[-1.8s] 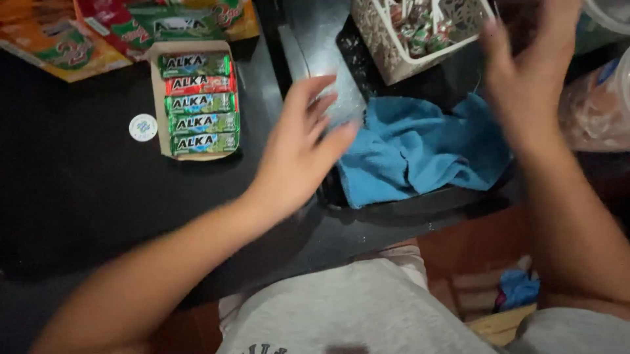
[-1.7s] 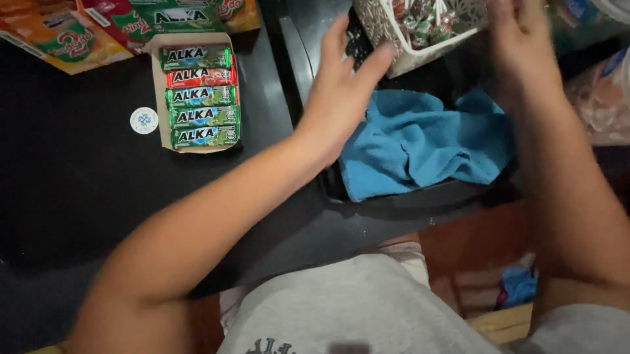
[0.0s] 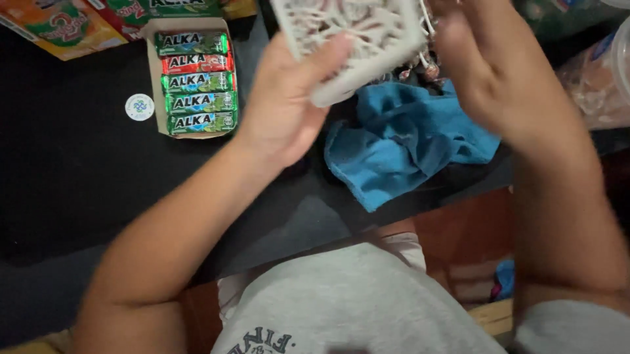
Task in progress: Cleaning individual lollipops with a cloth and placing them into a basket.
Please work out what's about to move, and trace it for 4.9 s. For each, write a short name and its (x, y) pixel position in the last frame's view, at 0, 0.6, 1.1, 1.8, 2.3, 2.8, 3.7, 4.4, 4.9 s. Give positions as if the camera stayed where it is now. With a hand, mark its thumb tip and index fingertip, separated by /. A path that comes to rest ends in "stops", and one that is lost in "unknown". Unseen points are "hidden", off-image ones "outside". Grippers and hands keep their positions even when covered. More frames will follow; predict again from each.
white plastic basket with floral cutouts: (349, 44) (326, 53) (316, 50) (236, 90) (181, 89) (263, 133) (265, 95) (249, 118) (220, 95)
blue cloth: (408, 141) (468, 74) (427, 86) (358, 124) (358, 89) (358, 161) (387, 145) (342, 201) (318, 158)
left hand: (343, 46)/(348, 13) (324, 86)/(321, 41) (332, 152)/(350, 82) (207, 144)/(220, 63) (222, 131)/(174, 71) (252, 181)/(260, 128) (169, 144)/(136, 50) (222, 143)/(237, 76) (222, 129)/(118, 31)
right hand: (432, 68)/outside (479, 94)/(498, 61) (355, 163)/(380, 111) (366, 41)/outside (294, 229)/(305, 118) (353, 14)/outside (331, 84)/(364, 40) (263, 73)/(255, 55) (276, 54)/outside

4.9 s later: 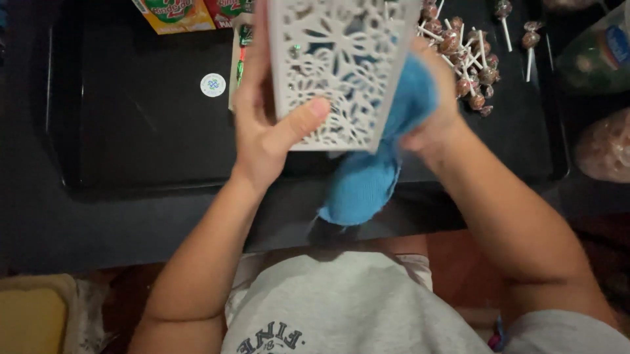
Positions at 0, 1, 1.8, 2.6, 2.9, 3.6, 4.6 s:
white plastic basket with floral cutouts: (340, 69) (311, 41) (328, 55) (289, 56) (299, 65) (369, 108) (398, 40)
blue cloth: (384, 148) (384, 123) (389, 109) (360, 158) (390, 90) (415, 104) (463, 87)
left hand: (321, 101)/(264, 7) (304, 46)/(255, 1) (366, 132)/(354, 106) (234, 62)/(228, 21) (251, 75)/(279, 49) (329, 126)/(354, 96) (310, 20)/(356, 5)
right hand: (366, 53)/(408, 5) (372, 80)/(443, 28) (370, 106)/(371, 0) (362, 107)/(386, 85) (372, 86)/(394, 53) (390, 200)/(316, 113) (407, 116)/(439, 64)

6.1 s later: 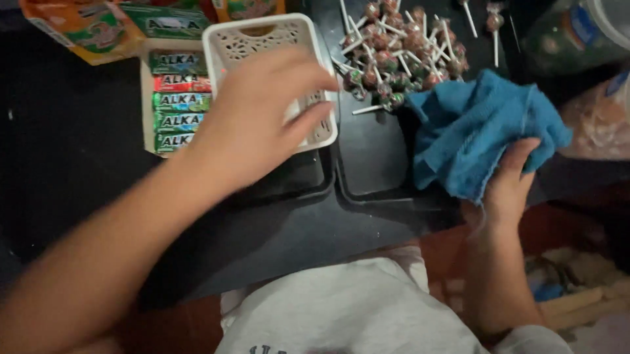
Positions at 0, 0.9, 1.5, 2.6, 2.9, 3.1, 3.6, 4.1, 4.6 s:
blue cloth: (484, 133) (536, 91) (425, 108) (460, 125) (469, 119) (472, 124) (476, 121) (477, 69) (468, 93)
green-wrapped lollipop: hidden (412, 66) (451, 60) (345, 68) (325, 70) (284, 55) (267, 78) stops
orange-brown wrapped lollipop: hidden hidden hidden hidden hidden hidden hidden outside (456, 28)
left hand: (331, 106)/(332, 92) (404, 85)/(433, 38) (431, 80)/(406, 103) (468, 54)/(447, 61) (304, 75)/(301, 72) (249, 70)/(256, 44) (384, 89)/(384, 78) (475, 32)/(480, 16) outside/(460, 22)
right hand: (536, 144)/(533, 131) (523, 110)/(551, 99) (445, 107)/(453, 89) (444, 90)/(436, 101) (457, 91)/(508, 89) (460, 102)/(485, 101) (463, 88)/(504, 92) (510, 17)/outside (469, 54)/(475, 16)

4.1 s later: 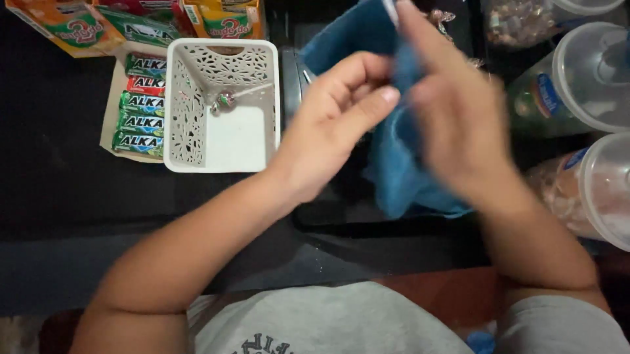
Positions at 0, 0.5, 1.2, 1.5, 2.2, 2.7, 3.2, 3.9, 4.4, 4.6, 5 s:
blue cloth: (399, 128) (398, 149) (420, 165) (412, 158) (439, 150) (383, 124) (388, 173) (446, 140) (447, 135) (441, 122) (402, 155)
orange-brown wrapped lollipop: (396, 25) (376, 87) (369, 100) (322, 85) (243, 104) stops
red and green wrapped lollipop: hidden hidden (346, 137) (346, 137) hidden hidden (324, 91) (249, 130) stops
dark wrapped lollipop: hidden hidden hidden hidden hidden hidden hidden hidden hidden (395, 119) (354, 110)
left hand: (396, 93)/(408, 78) (365, 56)/(383, 82) (341, 75)/(345, 71) (311, 99)/(294, 90) (339, 152)/(346, 161) (386, 125)/(383, 130) (351, 117)/(348, 95) (335, 129)/(349, 123) (326, 124)/(336, 121) (389, 124)/(412, 111) (386, 105)/(394, 94)
right hand: (420, 86)/(407, 16) (399, 112)/(409, 77) (404, 110)/(411, 97) (417, 106)/(420, 86) (450, 81)/(447, 64) (419, 105)/(395, 39) (368, 130)/(392, 149) (469, 40)/(488, 68) (504, 24)/(508, 64) (530, 33)/(517, 67) (380, 118)/(390, 68)

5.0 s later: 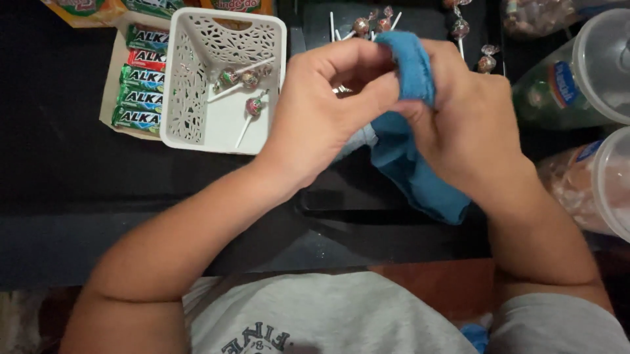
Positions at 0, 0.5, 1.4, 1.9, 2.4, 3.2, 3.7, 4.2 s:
blue cloth: (413, 138) (426, 140) (466, 117) (421, 134) (425, 133) (412, 164) (420, 157) (444, 131)
dark wrapped lollipop: (367, 87) (303, 68) (236, 109) stops
green-wrapped lollipop: hidden hidden hidden (395, 114) (404, 85) (378, 109) hidden hidden
left hand: (402, 83)/(411, 71) (332, 87)/(337, 61) (348, 122)/(358, 116) (402, 89)/(391, 42) (391, 85)/(399, 53) (372, 127)/(414, 46) (420, 57)/(401, 82) (189, 83)/(225, 81)
right hand: (393, 97)/(406, 46) (408, 87)/(421, 87) (534, 18)/(537, 59) (405, 113)/(366, 47) (416, 86)/(434, 36) (415, 125)/(396, 47) (439, 70)/(433, 111) (483, 20)/(500, 74)

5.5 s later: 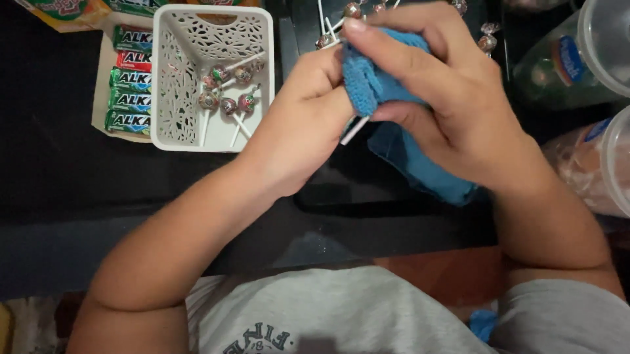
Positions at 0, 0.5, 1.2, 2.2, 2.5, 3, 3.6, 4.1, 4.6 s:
blue cloth: (408, 123) (425, 122) (415, 132) (428, 144) (408, 128) (386, 138) (401, 145) (433, 111) (413, 152)
green-wrapped lollipop: (362, 118) (402, 122) (234, 37) (204, 74) (198, 81) (198, 81) (198, 81) hidden hidden
wrapped lollipop with white stick: hidden hidden hidden hidden (370, 56) (386, 91) (374, 115) hidden hidden
left hand: (393, 71)/(417, 67) (399, 88)/(409, 72) (278, 51)/(272, 34) (304, 74)/(314, 55) (368, 75)/(354, 62) (387, 75)/(391, 91) (391, 124)/(376, 142) (263, 71)/(212, 78) (289, 48)/(247, 53)
right hand: (379, 110)/(356, 29) (425, 128)/(390, 49) (388, 86)/(392, 97) (394, 109)/(351, 72) (422, 76)/(384, 43) (400, 106)/(374, 9) (371, 148)/(405, 110) (454, 10)/outside (363, 106)/(345, 71)

